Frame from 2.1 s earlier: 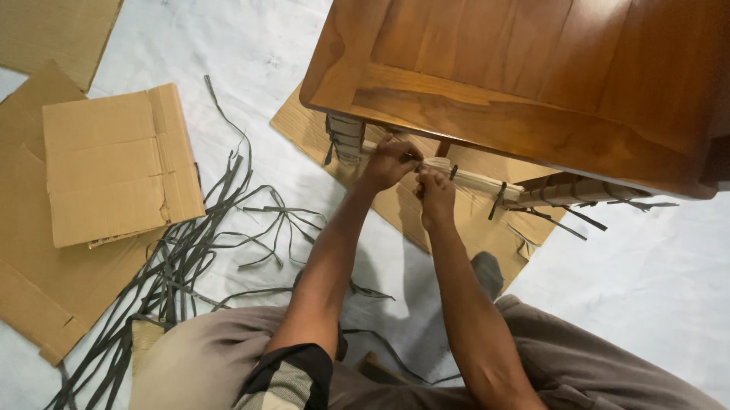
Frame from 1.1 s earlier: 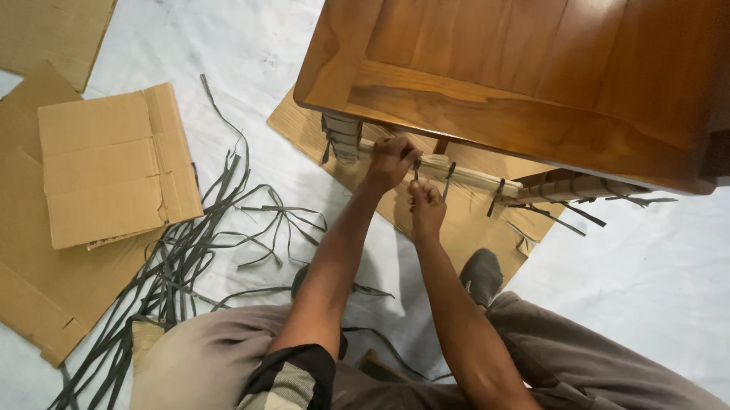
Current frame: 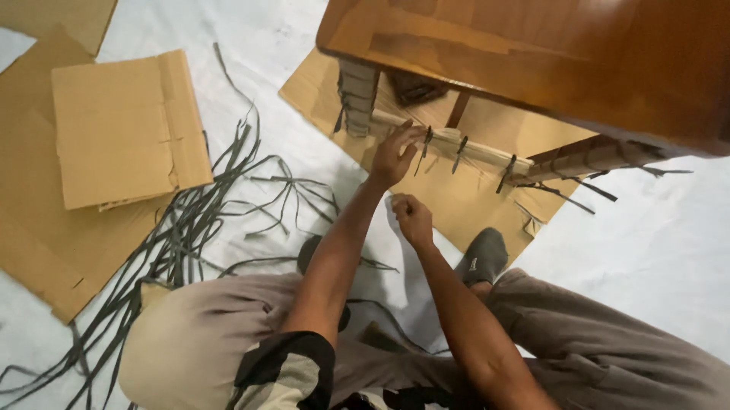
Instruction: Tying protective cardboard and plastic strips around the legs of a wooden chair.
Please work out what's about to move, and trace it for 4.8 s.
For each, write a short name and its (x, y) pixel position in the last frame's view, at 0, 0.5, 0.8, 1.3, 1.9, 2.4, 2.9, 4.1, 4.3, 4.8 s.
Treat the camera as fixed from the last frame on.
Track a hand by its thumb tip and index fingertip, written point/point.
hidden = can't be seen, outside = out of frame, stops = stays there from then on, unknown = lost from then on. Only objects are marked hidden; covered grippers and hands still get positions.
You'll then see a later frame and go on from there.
black tie strip: hidden (351, 237) (367, 245) (355, 212) (355, 195) (362, 189) (404, 188) (380, 175) (383, 175) (388, 165)
left hand: (418, 143)/(424, 130) (343, 166)/(345, 161) (328, 179)/(329, 180) (349, 182)/(349, 185) (340, 177)/(343, 179) (356, 176)/(352, 177) (404, 196)/(410, 179) (376, 147)/(380, 147) (375, 146)/(380, 146) (385, 139)/(389, 142)
right hand: (396, 204)/(395, 206) (360, 254)/(371, 248) (367, 238)/(366, 237) (375, 221)/(375, 223) (374, 227)/(364, 207) (372, 216)/(366, 202) (420, 167)/(409, 168) (376, 183)/(376, 183) (393, 180)/(399, 159) (396, 165)/(389, 159)

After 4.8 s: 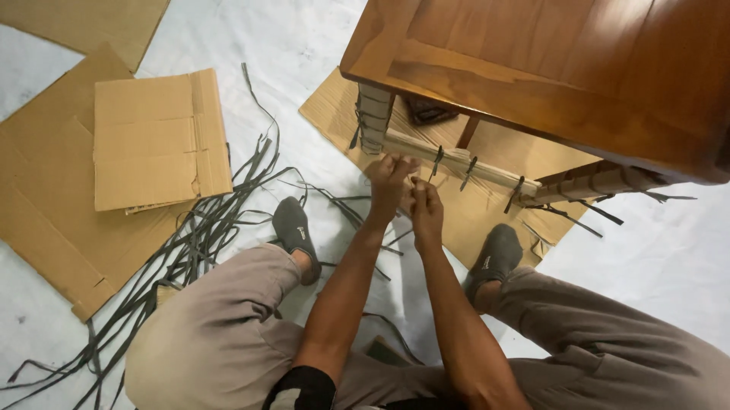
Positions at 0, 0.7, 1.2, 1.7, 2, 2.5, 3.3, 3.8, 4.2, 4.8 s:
black tie strip: (412, 182) (413, 179) (413, 174) (404, 193) (403, 188) (403, 157) (419, 135) (420, 142) (428, 151) (414, 164)
left hand: (409, 157)/(413, 160) (411, 156)/(412, 155) (415, 149)/(416, 142) (419, 144)/(412, 138) (414, 138)/(410, 137) (408, 141)/(407, 136) (409, 146)/(417, 135) (412, 152)/(418, 135) (422, 153)/(424, 143) (421, 144)/(418, 142)
right hand: (420, 183)/(413, 176) (416, 185)/(412, 190) (415, 173)/(413, 181) (405, 170)/(412, 177) (404, 165)/(401, 171) (406, 162)/(403, 168) (430, 119)/(430, 126) (436, 149)/(425, 156) (413, 187)/(412, 182) (412, 179)/(404, 187)

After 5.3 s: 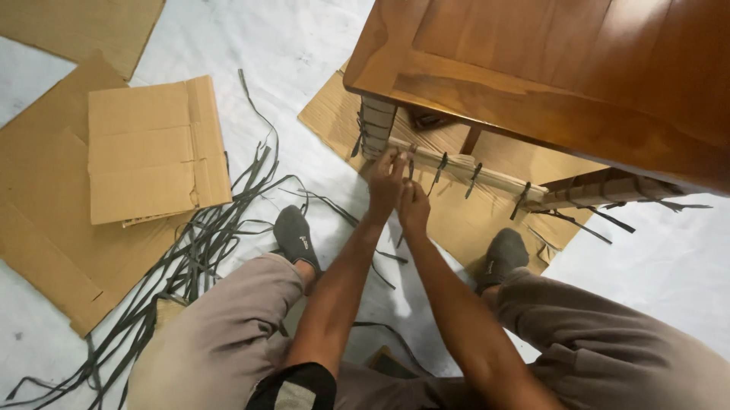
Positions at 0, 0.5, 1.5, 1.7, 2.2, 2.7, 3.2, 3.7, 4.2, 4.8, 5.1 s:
black tie strip: (411, 165) (408, 157) (413, 157) (413, 158) (417, 158) (420, 155) (424, 156) (419, 155) stops
left hand: (407, 155)/(404, 159) (400, 175)/(400, 176) (408, 187)/(407, 187) (403, 180)/(400, 182) (413, 156)/(408, 157) (418, 151)/(417, 148) (415, 159)/(417, 151) (417, 158)/(419, 155) (413, 153)/(417, 152) (414, 168)/(411, 167) (410, 149)/(408, 158)
right hand: (409, 179)/(403, 180) (397, 182)/(399, 189) (412, 164)/(415, 166) (418, 163)/(419, 164) (416, 166)/(410, 162) (419, 161)/(413, 171) (420, 162)/(420, 168) (424, 160)/(424, 163) stops

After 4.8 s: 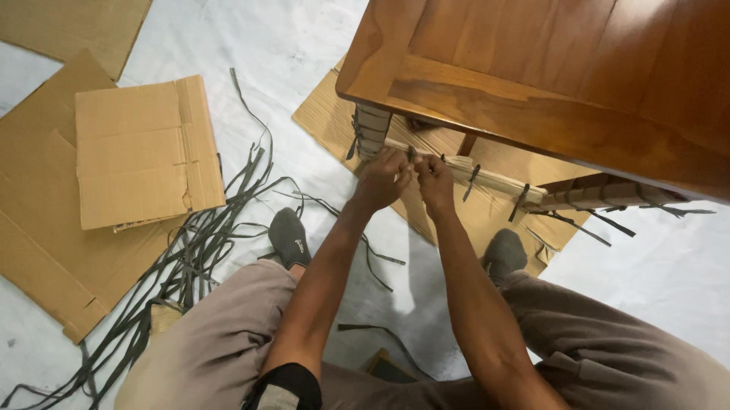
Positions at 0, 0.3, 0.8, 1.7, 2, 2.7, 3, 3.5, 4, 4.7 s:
left hand: (407, 169)/(404, 168) (402, 150)/(401, 159) (394, 134)/(397, 136) (399, 153)/(404, 152) (410, 157)/(416, 153) (405, 158)/(410, 151) (407, 157)/(407, 154) (407, 155)/(407, 152) (406, 155)/(406, 152) (410, 156)/(413, 153)
right hand: (417, 157)/(414, 169) (415, 156)/(414, 168) (411, 170)/(406, 163) (422, 160)/(420, 164) (413, 163)/(411, 156) (413, 156)/(414, 159) (412, 159)/(416, 163) (413, 156)/(416, 156) (411, 158)/(413, 158) (415, 157)/(422, 153)

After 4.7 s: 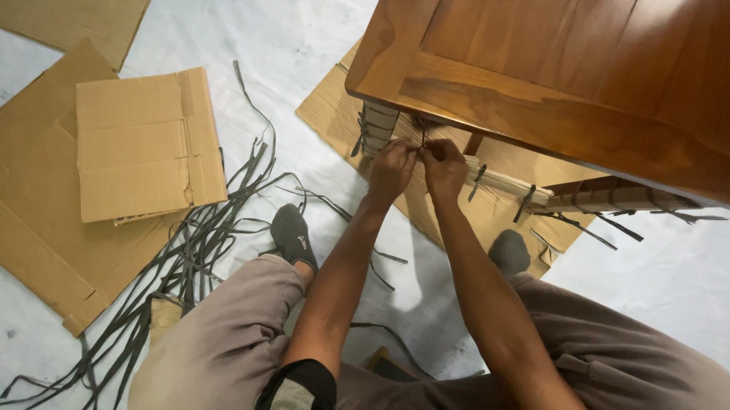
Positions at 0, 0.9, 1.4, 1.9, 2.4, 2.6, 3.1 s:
black tie strip: (421, 143) (416, 145) (417, 146) (422, 147) (416, 153) (412, 159) (410, 159)
left hand: (414, 152)/(418, 148) (409, 148)/(411, 145) (409, 156)/(417, 147) (409, 151)/(413, 148) (409, 140)/(407, 142) (404, 137)/(402, 139) (401, 136)/(400, 135)
right hand: (418, 153)/(426, 149) (415, 160)/(414, 156) (418, 156)/(417, 153) (418, 156)/(420, 152) (413, 169)/(414, 169) (410, 174)/(409, 174) (407, 181)/(405, 186)

